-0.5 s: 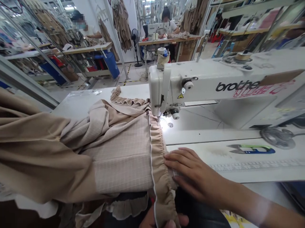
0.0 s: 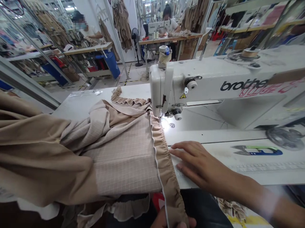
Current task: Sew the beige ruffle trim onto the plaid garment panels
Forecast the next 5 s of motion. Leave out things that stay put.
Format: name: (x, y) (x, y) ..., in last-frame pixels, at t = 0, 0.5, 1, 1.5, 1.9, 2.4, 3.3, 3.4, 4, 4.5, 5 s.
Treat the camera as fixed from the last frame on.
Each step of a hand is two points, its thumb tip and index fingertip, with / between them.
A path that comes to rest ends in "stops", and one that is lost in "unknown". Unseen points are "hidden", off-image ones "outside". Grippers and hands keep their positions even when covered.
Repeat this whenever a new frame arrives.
beige plaid garment: hidden (106, 142) (106, 137) (108, 135) (107, 135) (107, 134) (107, 134) (107, 134) (107, 133) (107, 133) (109, 132)
beige ruffle trim: (164, 161) (162, 153) (163, 148) (162, 144) (162, 145) (162, 145) (159, 148) (159, 147) (158, 148) (158, 148) (163, 144)
right hand: (180, 163)/(170, 152) (173, 165)/(165, 156) (171, 162)/(165, 151) (171, 158)/(163, 147) (168, 149)/(161, 138) (167, 147)/(161, 138) (170, 137)/(165, 132) (176, 127)/(177, 128) (166, 142)/(161, 136) (163, 143)/(161, 136) (177, 128)/(174, 129)

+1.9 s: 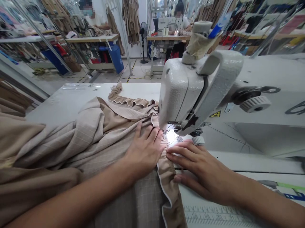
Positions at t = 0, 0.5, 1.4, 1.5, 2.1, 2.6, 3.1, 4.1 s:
beige plaid garment: (95, 147) (95, 147) (95, 149) (96, 148) (97, 148) (99, 149) (101, 146) (105, 146)
beige ruffle trim: (166, 168) (167, 169) (163, 174) (163, 173) (160, 172) (161, 174) (168, 167) (172, 163)
left hand: (165, 145)/(163, 133) (165, 151)/(164, 138) (160, 155)/(162, 157) (160, 155)/(161, 155) (163, 149)/(159, 148) (164, 146)/(157, 147) (170, 164)/(172, 162) (175, 162)/(173, 169)
right hand: (174, 176)/(165, 157) (174, 173)/(165, 157) (178, 158)/(171, 149) (185, 143)/(185, 143) (172, 164)/(165, 153) (168, 165)/(165, 152) (189, 147)/(183, 147) (182, 155)/(170, 144)

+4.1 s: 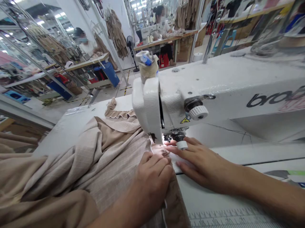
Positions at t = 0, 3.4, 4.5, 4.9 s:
beige plaid garment: (98, 168) (78, 195) (97, 164) (92, 169)
beige ruffle trim: (169, 171) (163, 179) (164, 174) (164, 177)
left hand: (171, 169)/(172, 177) outside/(181, 212) (161, 153)/(158, 140) (165, 170)/(163, 156)
right hand: (178, 161)/(165, 151) (182, 215)/(169, 194) (174, 177)/(164, 162) (174, 176)/(164, 161)

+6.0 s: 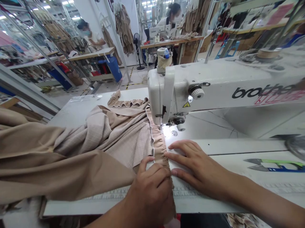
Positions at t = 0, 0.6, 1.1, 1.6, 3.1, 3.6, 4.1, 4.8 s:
beige plaid garment: (100, 147) (104, 139) (108, 136) (106, 135) (72, 151) (50, 152) (40, 170) (28, 188)
beige ruffle trim: (161, 153) (162, 155) (163, 156) (162, 153) (158, 162) (130, 166) (101, 202) (99, 212)
green and blue thread snips: (275, 165) (275, 165) (275, 165) (275, 165) (275, 165) (265, 168) (236, 200) outside
left hand: (168, 182)/(171, 190) (162, 148)/(161, 138) (164, 148)/(163, 137) (165, 144)/(161, 132) (162, 147)/(158, 138) (143, 135)/(140, 136) outside outside
right hand: (174, 170)/(164, 156) (172, 165)/(161, 154) (170, 154)/(161, 143) (168, 145)/(161, 135) (195, 157)/(188, 143) (255, 166)/(244, 157) unknown

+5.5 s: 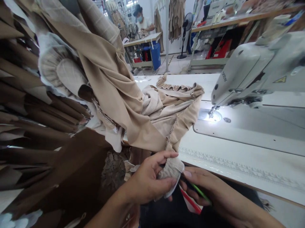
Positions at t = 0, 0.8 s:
beige ruffle trim: (176, 142) (182, 146)
left hand: (183, 181)/(179, 156) (185, 199)/(190, 163)

